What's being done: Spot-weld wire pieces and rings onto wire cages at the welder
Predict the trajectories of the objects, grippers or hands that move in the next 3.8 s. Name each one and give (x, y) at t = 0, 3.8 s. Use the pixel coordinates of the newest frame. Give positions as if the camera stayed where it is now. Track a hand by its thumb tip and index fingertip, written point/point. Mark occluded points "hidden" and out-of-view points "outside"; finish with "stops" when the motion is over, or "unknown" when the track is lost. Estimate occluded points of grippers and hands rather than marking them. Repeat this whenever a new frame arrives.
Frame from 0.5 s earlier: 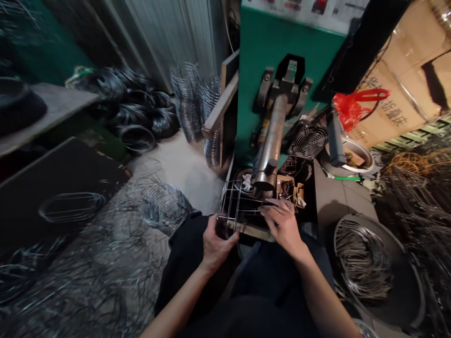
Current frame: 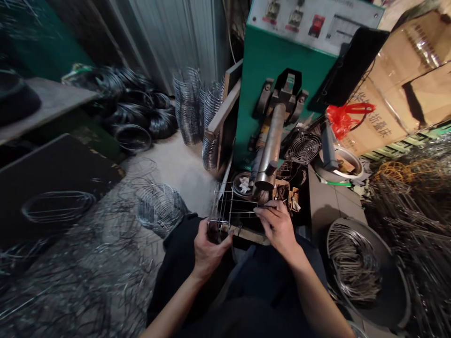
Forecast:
left hand: (231, 231)/(218, 222) (245, 244)/(236, 232)
right hand: (260, 215)/(253, 211) (338, 337)/outside

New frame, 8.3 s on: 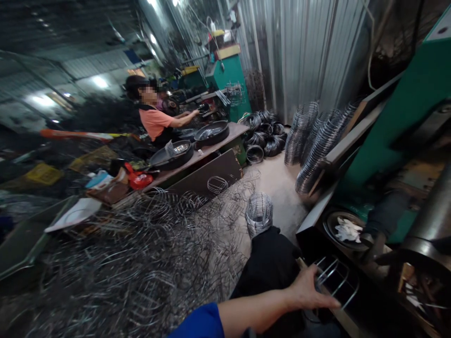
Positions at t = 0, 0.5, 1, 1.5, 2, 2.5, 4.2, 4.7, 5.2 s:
wire cage: (334, 282) (327, 275) (328, 268) (343, 276) (346, 263) (350, 260) (370, 261) (373, 266) (374, 267)
U-shaped wire piece: hidden hidden outside outside (394, 294) (396, 280) (430, 295) (414, 287) hidden
left hand: (343, 313)/(327, 279) (337, 298)/(321, 272) (330, 280)/(318, 260) (344, 295)/(331, 268) (353, 282)/(336, 251) (360, 271)/(340, 240) (382, 286)/(359, 246) (381, 289)/(370, 263) (384, 295)/(367, 256)

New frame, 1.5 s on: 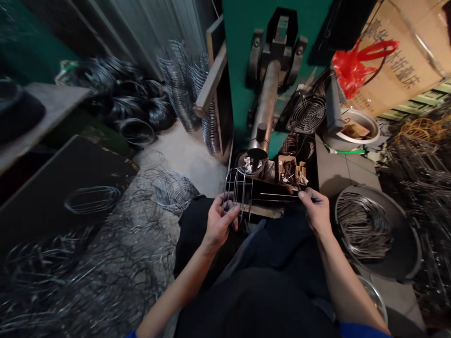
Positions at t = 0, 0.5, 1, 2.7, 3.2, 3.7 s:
wire cage: (238, 195) (240, 186) (241, 182) (250, 175) stops
U-shaped wire piece: (280, 196) (265, 185) (266, 177) (276, 174) (270, 175) hidden
left hand: (239, 206)/(232, 196) (244, 195)/(234, 183) (245, 185)/(235, 173) (256, 185)/(244, 170) (257, 187)/(250, 176) (258, 189)/(247, 173)
right hand: (300, 193)/(312, 206) (282, 186)/(294, 196) (281, 178)/(292, 188) (322, 185)/(325, 183) (345, 227)/(349, 228) (387, 232)/(385, 234)

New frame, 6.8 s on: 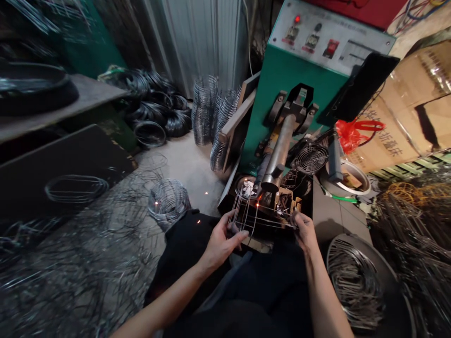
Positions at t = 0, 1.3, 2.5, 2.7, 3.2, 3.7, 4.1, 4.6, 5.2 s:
wire cage: (250, 212) (235, 238) (249, 209) (248, 209) (251, 207) (251, 207) (252, 208) (252, 206) (254, 198)
U-shaped wire piece: hidden (262, 246) (269, 213) (269, 212) hidden hidden hidden hidden hidden
left hand: (246, 232)/(236, 210) (223, 245)/(224, 228) (247, 221)/(238, 205) (248, 219)/(238, 204) (249, 216)/(242, 201) (250, 214)/(243, 199) (250, 214)/(243, 200) (248, 212)/(242, 200) (251, 203)/(244, 194)

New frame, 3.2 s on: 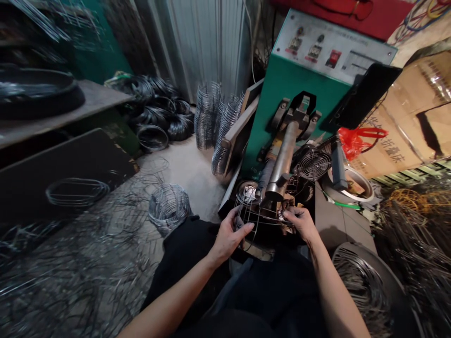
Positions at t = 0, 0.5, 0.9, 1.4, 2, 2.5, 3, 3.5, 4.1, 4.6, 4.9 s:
wire cage: (254, 214) (253, 214) (255, 215) (255, 213) (257, 205) (256, 204) (257, 225) (259, 296) (257, 284) (253, 285) (254, 287)
left hand: (253, 224)/(244, 207) (253, 222)/(246, 205) (253, 222)/(246, 207) (252, 220)/(245, 207) (254, 211)/(247, 201) (255, 207)/(249, 199) (249, 225)/(242, 216) (241, 251)/(241, 241) (251, 221)/(254, 219) (248, 212)/(247, 216) (248, 211)/(247, 216)
right hand: (283, 212)/(296, 221) (284, 211)/(297, 221) (289, 212)/(296, 220) (282, 220)/(285, 229) (281, 211)/(286, 222) (280, 207)/(284, 218) (293, 228)/(296, 225) (277, 247)/(275, 249) (280, 229)/(276, 222) (275, 219)/(271, 223) (276, 218)/(272, 222)

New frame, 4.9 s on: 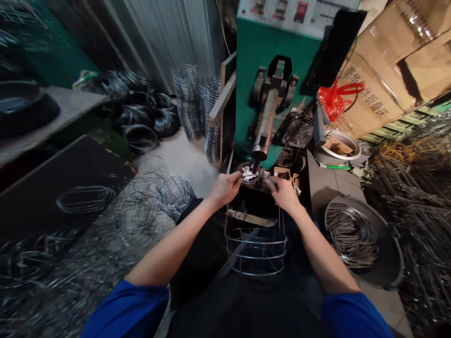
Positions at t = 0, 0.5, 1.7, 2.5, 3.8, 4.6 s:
wire cage: (256, 235) (256, 233) (254, 229) (254, 218) (245, 211) (244, 206)
left hand: (241, 179)/(242, 184) (240, 177)/(240, 183) (240, 179)/(242, 183) (243, 229)/(239, 223) (250, 227)/(234, 217) (244, 222)/(231, 214)
right hand: (267, 181)/(265, 186) (266, 179)/(265, 185) (265, 179)/(262, 180) (300, 206)/(298, 200) (352, 298)/(356, 296) (269, 209)/(263, 207)

